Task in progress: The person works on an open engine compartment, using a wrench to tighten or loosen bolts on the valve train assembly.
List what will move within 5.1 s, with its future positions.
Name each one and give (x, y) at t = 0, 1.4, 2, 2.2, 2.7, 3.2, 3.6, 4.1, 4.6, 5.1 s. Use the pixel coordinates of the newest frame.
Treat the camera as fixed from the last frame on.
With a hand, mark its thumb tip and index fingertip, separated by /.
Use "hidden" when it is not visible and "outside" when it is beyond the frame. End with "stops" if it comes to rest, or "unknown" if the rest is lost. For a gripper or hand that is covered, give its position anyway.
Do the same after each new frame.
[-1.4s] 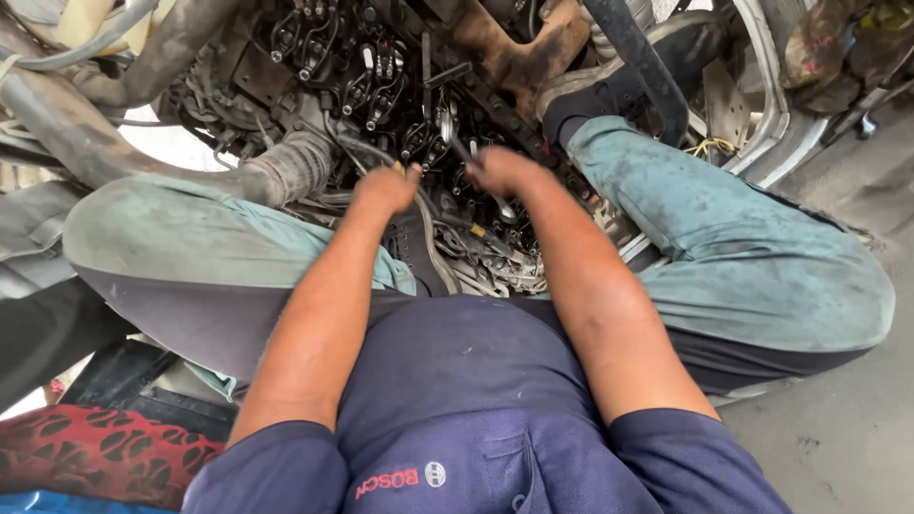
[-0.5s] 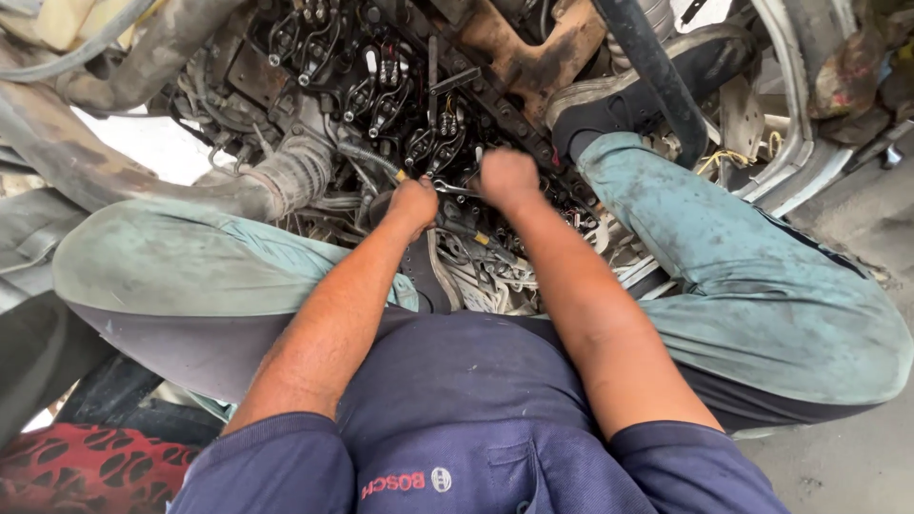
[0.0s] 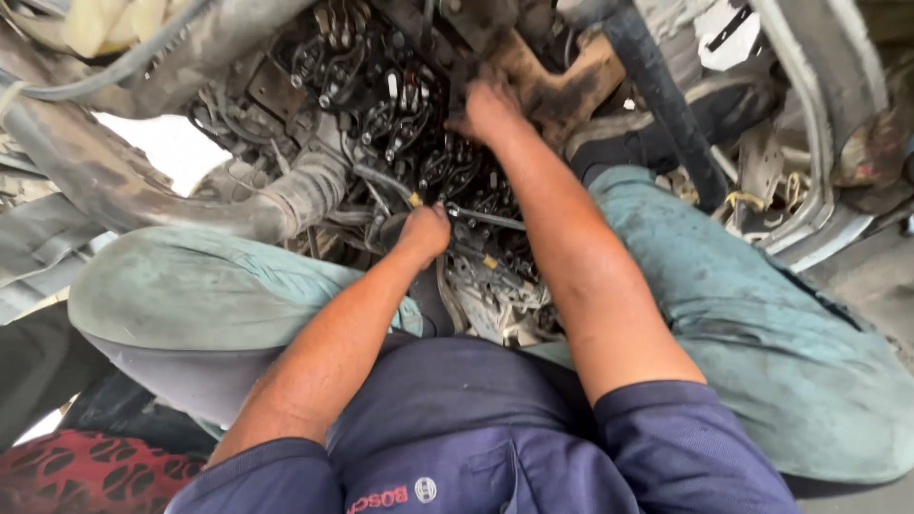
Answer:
left hand: (440, 202)/(434, 224) (404, 208)/(398, 210) (404, 203)/(401, 205) (412, 202)/(401, 205) (413, 204)/(402, 210) (409, 206)/(406, 207) (417, 204)/(408, 201) (408, 212)/(407, 208) (407, 210)/(407, 207) (412, 206)/(412, 202)
right hand: (451, 127)/(471, 87) (444, 122)/(456, 98) (446, 125)/(455, 104) (446, 127)/(456, 105) (447, 125)/(456, 106) (450, 123)/(457, 105) (447, 124)/(456, 103) (449, 124)/(463, 104) (448, 123)/(455, 102) (448, 122)/(453, 102)

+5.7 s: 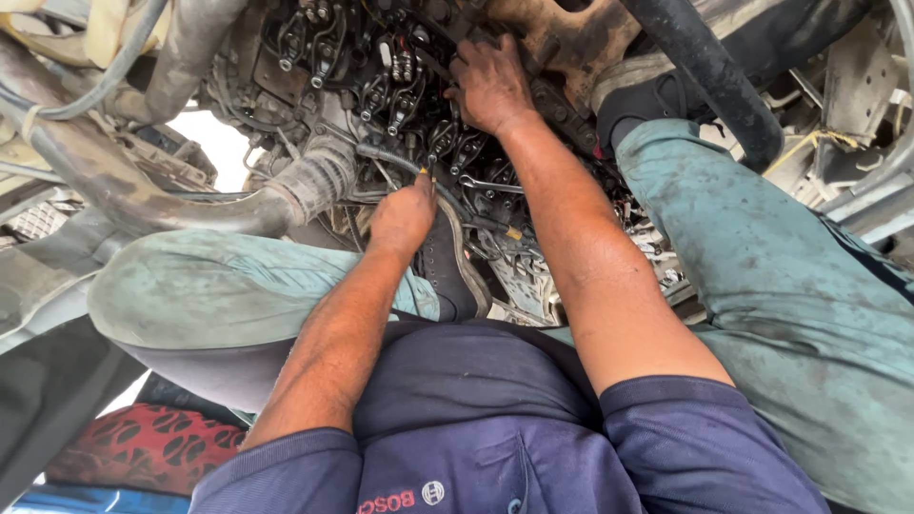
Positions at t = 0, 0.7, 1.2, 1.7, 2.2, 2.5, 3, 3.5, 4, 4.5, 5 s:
thin metal feeler gauge: (386, 176) (386, 182) (385, 182) (384, 179) (385, 180) (384, 179) (385, 182) (386, 181) (385, 180) (351, 122) hidden
left hand: (431, 194)/(422, 189) (434, 194)/(422, 192) (434, 193)/(422, 191) (433, 191)/(422, 191) (435, 190)/(422, 186) (435, 192)/(422, 191) (434, 192)/(423, 196) (436, 191)/(421, 189) (432, 196)/(425, 190) (405, 139)/(398, 142) (410, 154)/(412, 157)

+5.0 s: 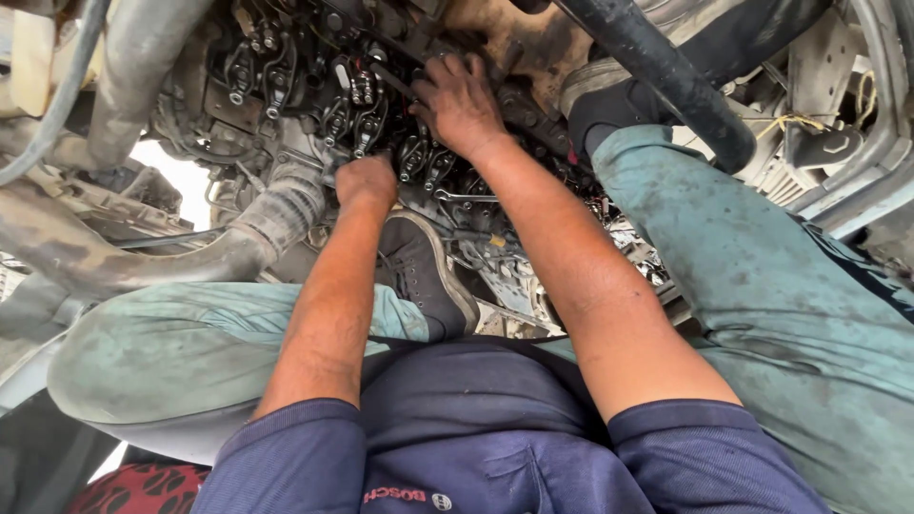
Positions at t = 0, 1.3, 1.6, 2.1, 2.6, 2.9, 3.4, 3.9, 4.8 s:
left hand: (381, 167)/(383, 169) (390, 194)/(387, 182) (390, 185)/(388, 172) (387, 210)/(384, 185) (377, 206)/(385, 185) (380, 201)/(388, 183) (374, 200)/(382, 185) (381, 204)/(387, 188) (405, 213)/(400, 193)

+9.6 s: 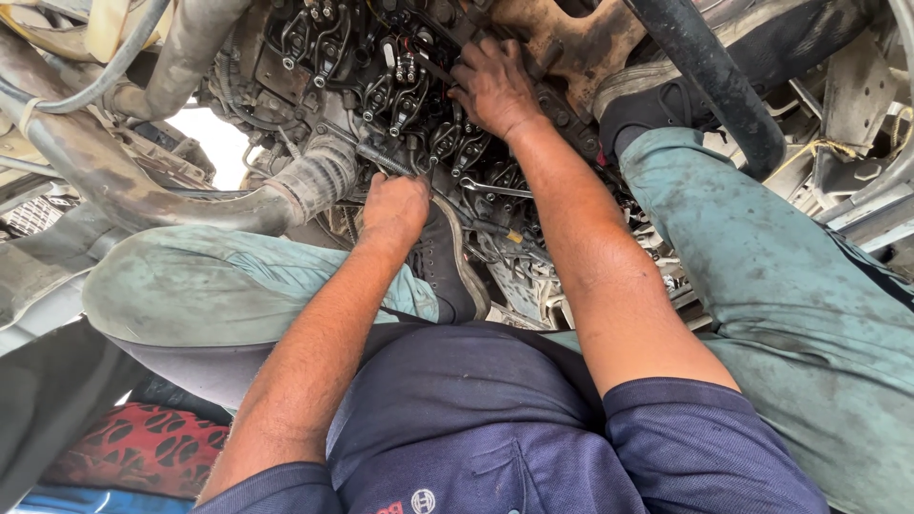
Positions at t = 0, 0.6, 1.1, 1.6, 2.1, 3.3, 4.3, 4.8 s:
left hand: (413, 196)/(420, 198) (429, 199)/(407, 180) (352, 176)/(331, 145) (352, 175)/(331, 139) (354, 176)/(334, 142) (359, 177)/(338, 146) (364, 178)/(345, 145) (367, 177)/(347, 145)
right hand: (456, 93)/(457, 74) (460, 101)/(461, 75) (458, 95)/(455, 73) (463, 94)/(461, 75) (463, 97)/(459, 77) (463, 96)/(463, 74) (446, 70)/(464, 64) (454, 97)/(469, 74)

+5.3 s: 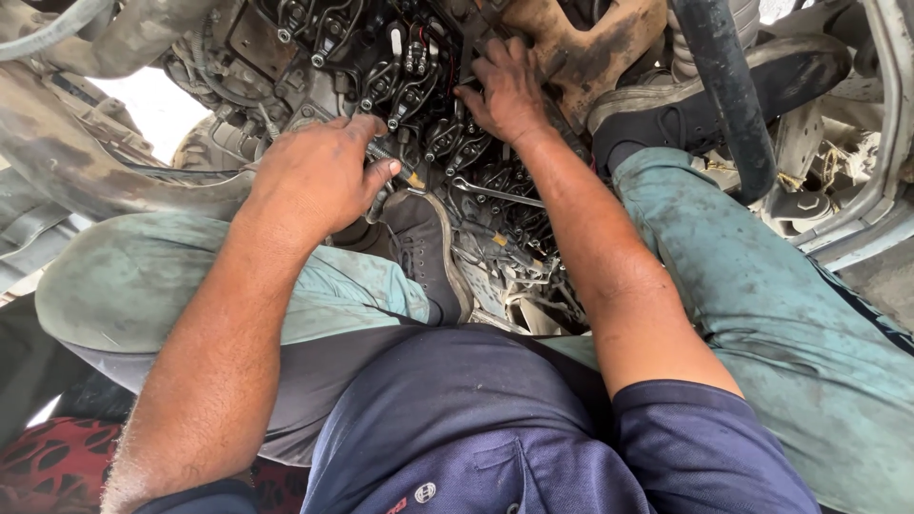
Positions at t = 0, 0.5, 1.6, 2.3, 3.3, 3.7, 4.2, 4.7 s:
left hand: (396, 167)/(373, 127) (396, 171)/(375, 136) (438, 154)/(435, 128) (456, 148)/(451, 126) (418, 201)/(406, 196) (422, 192)/(417, 199) stops
right hand: (458, 94)/(477, 74) (456, 95)/(475, 73) (463, 90)/(476, 69) (458, 96)/(472, 78) (442, 195)/(432, 169) (448, 173)/(435, 165) stops

